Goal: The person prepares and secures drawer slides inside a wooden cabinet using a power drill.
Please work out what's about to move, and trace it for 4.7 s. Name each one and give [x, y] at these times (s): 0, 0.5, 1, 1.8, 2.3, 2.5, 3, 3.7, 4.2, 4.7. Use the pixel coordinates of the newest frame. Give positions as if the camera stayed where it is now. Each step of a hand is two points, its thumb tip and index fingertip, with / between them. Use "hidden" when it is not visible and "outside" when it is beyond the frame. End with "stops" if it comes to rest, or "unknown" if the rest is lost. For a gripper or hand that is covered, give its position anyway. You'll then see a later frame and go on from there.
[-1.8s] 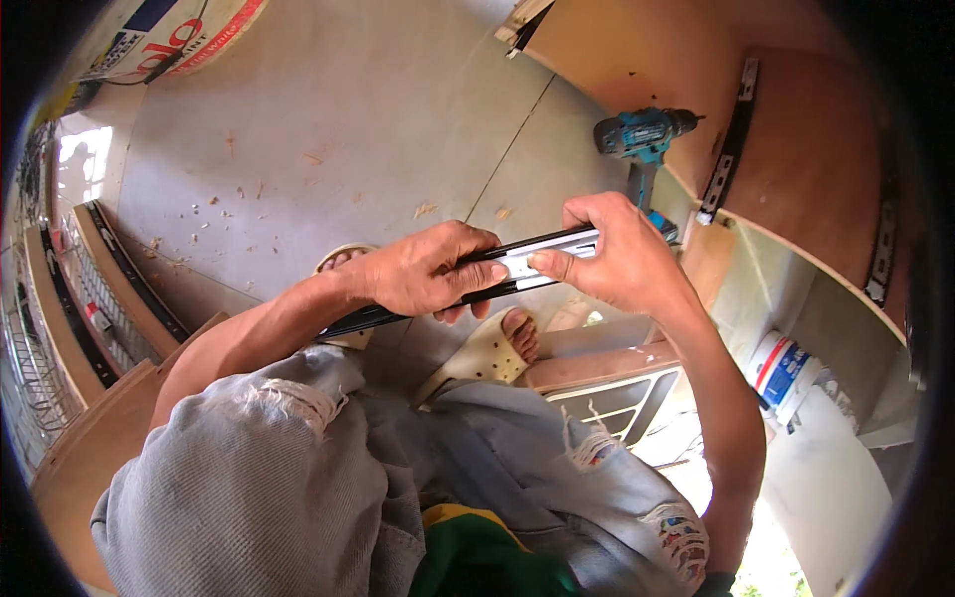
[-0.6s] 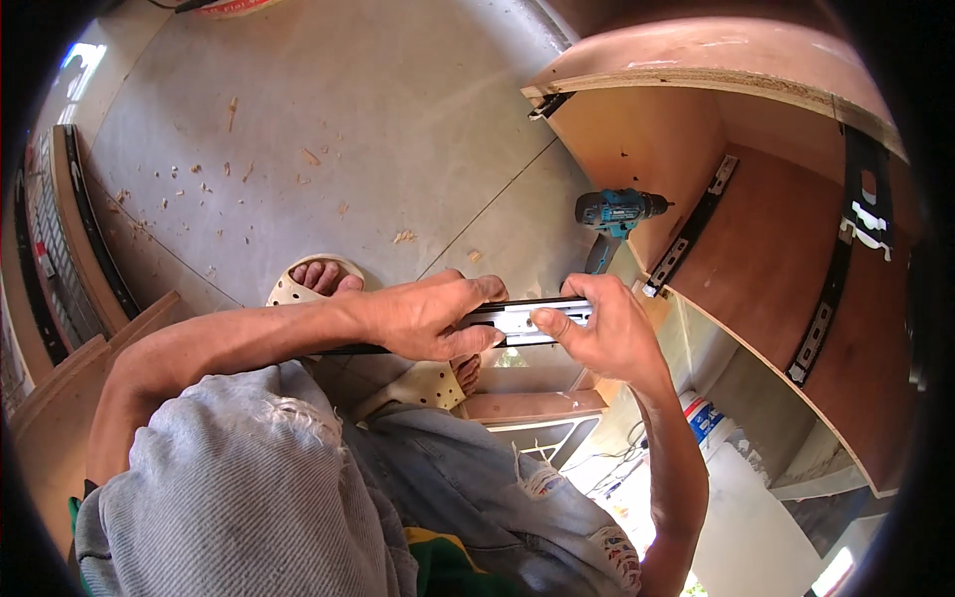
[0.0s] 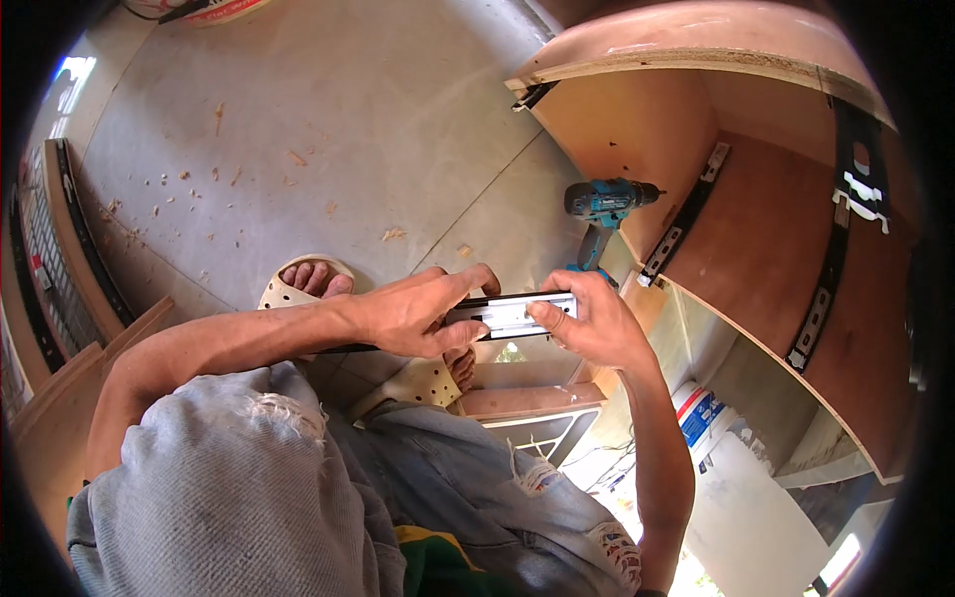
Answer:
black metal drawer slide with white plastic end: [463, 319] [460, 313] [454, 310] [455, 316] [453, 315] [451, 317] [452, 320] [449, 326] [447, 325] [441, 326]
left hand: [479, 331]/[489, 302] [480, 324]/[476, 300] [477, 331]/[474, 302] [473, 345]/[476, 302] [466, 351]/[477, 310] [464, 353]/[475, 313] [465, 351]/[475, 316] [493, 340]/[492, 313] [473, 361]/[501, 310] [464, 362]/[507, 314]
right hand: [526, 311]/[545, 308] [541, 296]/[539, 289] [557, 286]/[546, 285] [571, 288]/[547, 290] [574, 306]/[548, 294] [570, 307]/[548, 297] [567, 307]/[546, 301] [546, 299]/[531, 299] [544, 302]/[536, 299] [545, 305]/[530, 310]

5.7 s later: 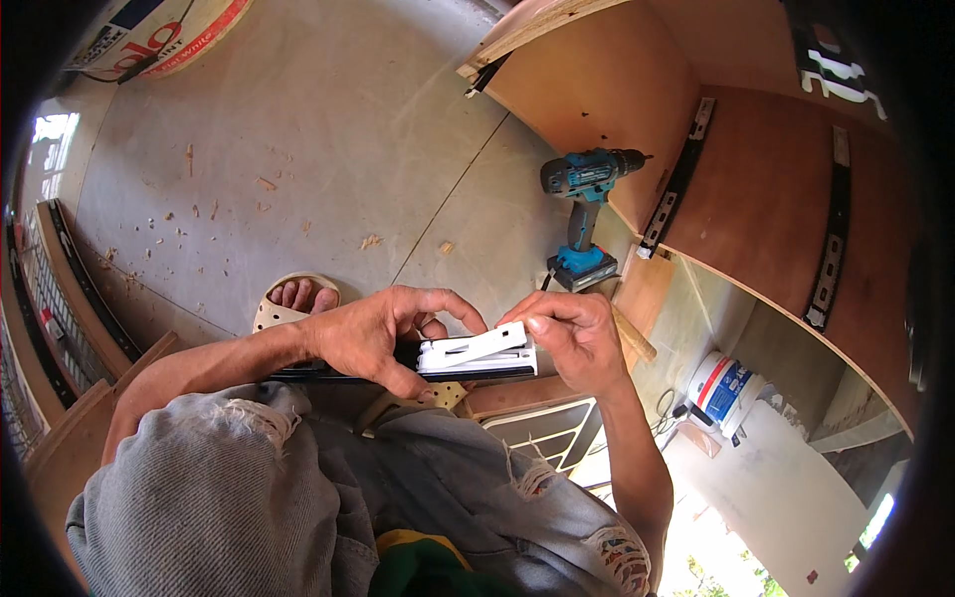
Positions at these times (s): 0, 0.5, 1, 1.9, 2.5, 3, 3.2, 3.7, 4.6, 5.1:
black metal drawer slide with white plastic end: [407, 358] [401, 366] [400, 362] [402, 334] [376, 308] [365, 309] [347, 304] [390, 294] [470, 309] [465, 306]
left hand: [430, 402]/[483, 335] [424, 409]/[474, 349] [423, 402]/[471, 353] [431, 365]/[459, 309] [426, 309]/[439, 285] [427, 326]/[453, 287] [441, 329]/[465, 291] [459, 318]/[468, 289] [540, 305]/[500, 302] [536, 307]/[492, 313]
right hand: [529, 320]/[510, 326] [527, 331]/[509, 337] [526, 327]/[503, 337] [502, 321]/[499, 315] [506, 298]/[493, 301] [494, 310]/[477, 297] [497, 314]/[471, 298] [505, 304]/[475, 292] [561, 289]/[522, 296] [548, 300]/[532, 294]

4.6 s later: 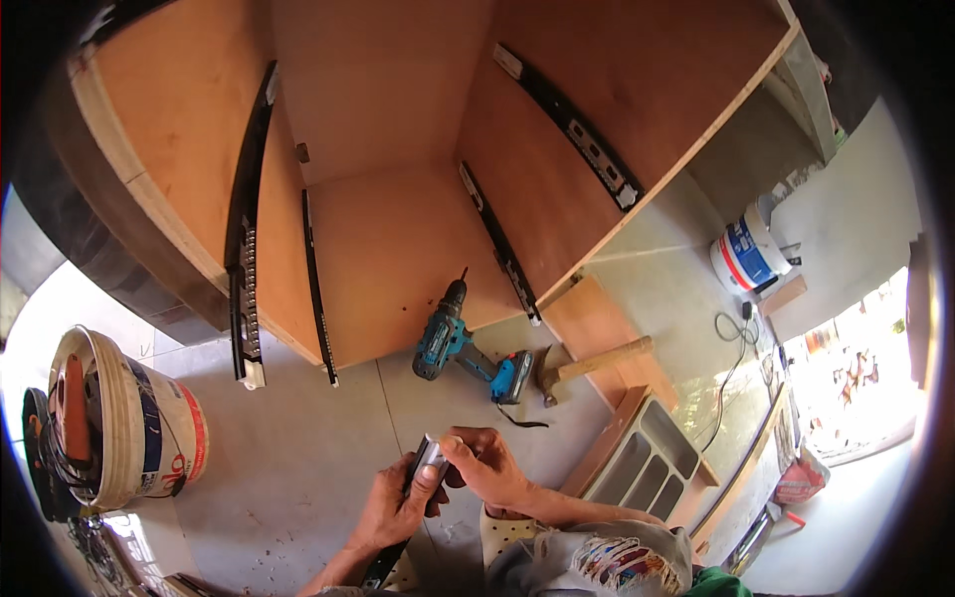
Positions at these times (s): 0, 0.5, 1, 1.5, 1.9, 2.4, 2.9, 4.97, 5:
black metal drawer slide with white plastic end: [409, 496] [420, 492] [422, 488] [420, 481] [410, 487] [376, 491] [376, 492] stops
left hand: [433, 465]/[439, 473] [444, 463]/[448, 480] [442, 461]/[448, 480] [435, 455]/[441, 475] [422, 459]/[429, 479] [391, 461]/[408, 444] [378, 436]/[405, 434] [415, 477]/[419, 422] [413, 477]/[418, 423]
right hand: [440, 445]/[436, 464] [453, 451]/[455, 450] [454, 451]/[455, 451] [446, 444]/[451, 452] [440, 449]/[446, 450] [420, 431]/[434, 451] [404, 418]/[396, 439] [422, 412]/[418, 396] [423, 411]/[419, 396]

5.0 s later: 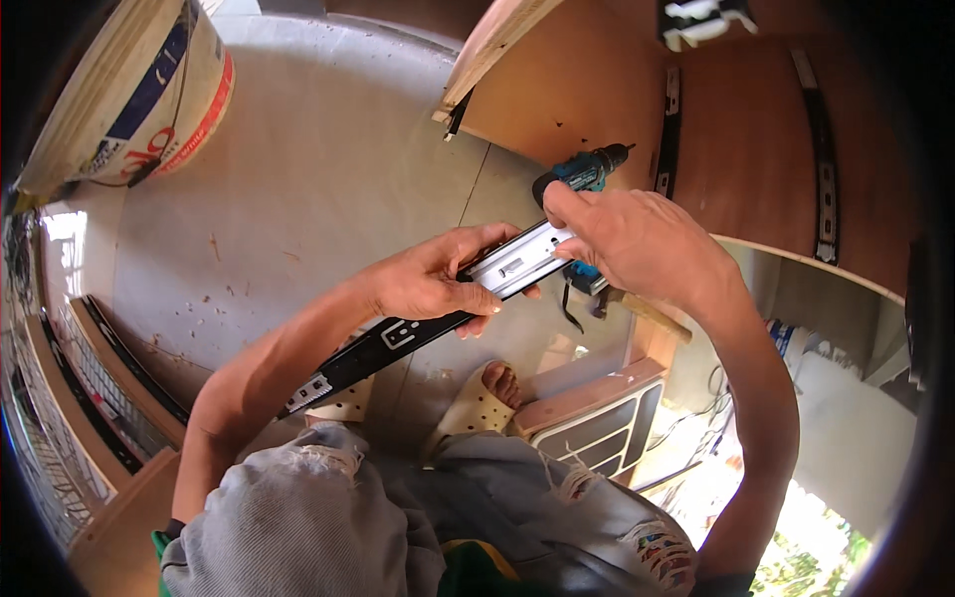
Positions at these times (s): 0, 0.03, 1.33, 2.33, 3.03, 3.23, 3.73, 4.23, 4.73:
black metal drawer slide with white plastic end: [440, 304] [440, 304] [442, 313] [441, 353] [434, 354] [430, 357] [437, 346] [431, 340] [424, 356]
left hand: [503, 312]/[535, 249] [500, 311]/[534, 249] [491, 323]/[511, 284] [468, 328]/[511, 307] [467, 367]/[499, 320] [471, 365]/[492, 315] [440, 372]/[494, 309] [453, 361]/[468, 336] [445, 378]/[453, 350]
right hand: [565, 244]/[576, 225] [566, 243]/[575, 225] [542, 249]/[562, 226] [537, 312]/[552, 278] [535, 312]/[550, 278] [531, 314]/[547, 279] [531, 317]/[548, 288] [558, 256]/[552, 281] [543, 339]/[545, 323]

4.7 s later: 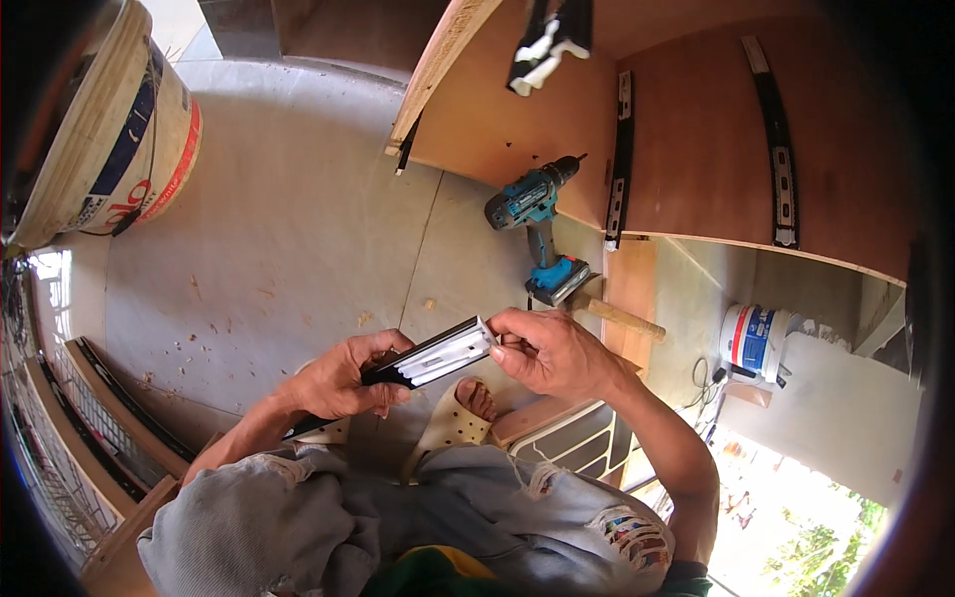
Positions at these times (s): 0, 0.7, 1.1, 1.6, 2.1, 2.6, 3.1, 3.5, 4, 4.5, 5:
black metal drawer slide with white plastic end: [388, 378] [379, 382] [384, 366] [403, 353] [412, 356] [393, 373] [401, 381] [406, 378] [406, 374] [406, 382] [409, 382]
left hand: [410, 397]/[416, 371] [402, 405]/[405, 380] [411, 380]/[416, 363] [433, 334]/[444, 325] [440, 338]/[447, 330] [415, 370]/[413, 351] [407, 395]/[408, 358] [414, 387]/[409, 361] [415, 394]/[424, 358] [417, 408]/[426, 368] [422, 409]/[429, 370]
right hand: [496, 355]/[498, 340] [491, 364]/[494, 348] [493, 334]/[504, 337] [523, 289]/[529, 298] [521, 298]/[534, 304] [498, 337]/[500, 329] [506, 340]/[488, 326] [512, 338]/[476, 313] [514, 334]/[480, 317] [521, 345]/[489, 326] [527, 349]/[493, 329]

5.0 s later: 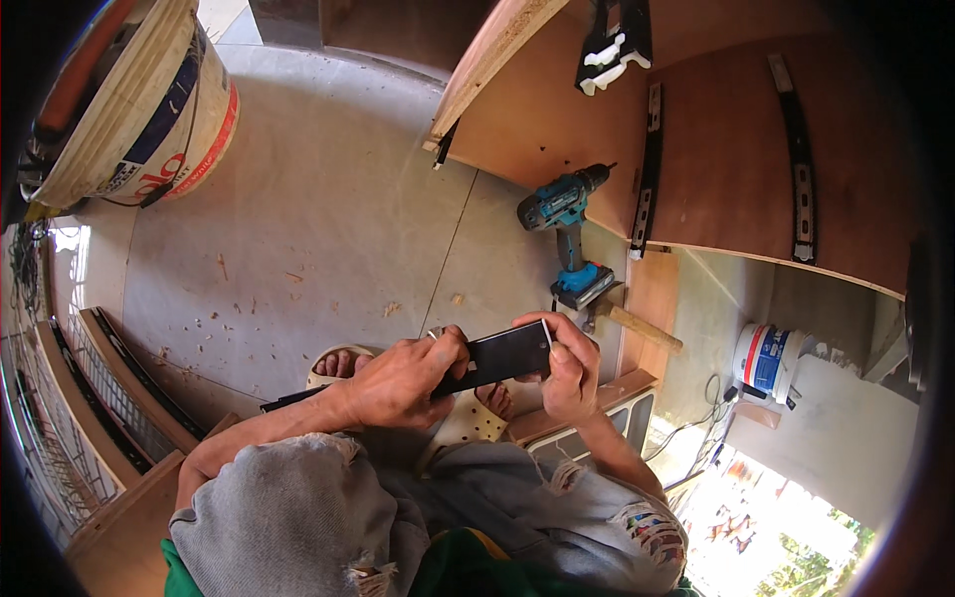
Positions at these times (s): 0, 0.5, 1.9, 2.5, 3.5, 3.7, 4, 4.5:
black metal drawer slide with white plastic end: [436, 372] [416, 356] [405, 347] [402, 344] [442, 335] [436, 334] [438, 336] [446, 327]
left hand: [444, 401]/[456, 361] [451, 376]/[468, 350] [450, 373]/[489, 351] [452, 369]/[489, 335] [483, 293]/[500, 302] [476, 288]/[497, 303] [477, 289]/[499, 305] [471, 285]/[504, 295]
right hand: [555, 345]/[522, 325] [559, 350]/[535, 320] [558, 329]/[553, 318] [557, 318]/[550, 319] [582, 230]/[563, 263] [567, 227]/[557, 262] [564, 226]/[563, 265] [558, 215]/[554, 259]

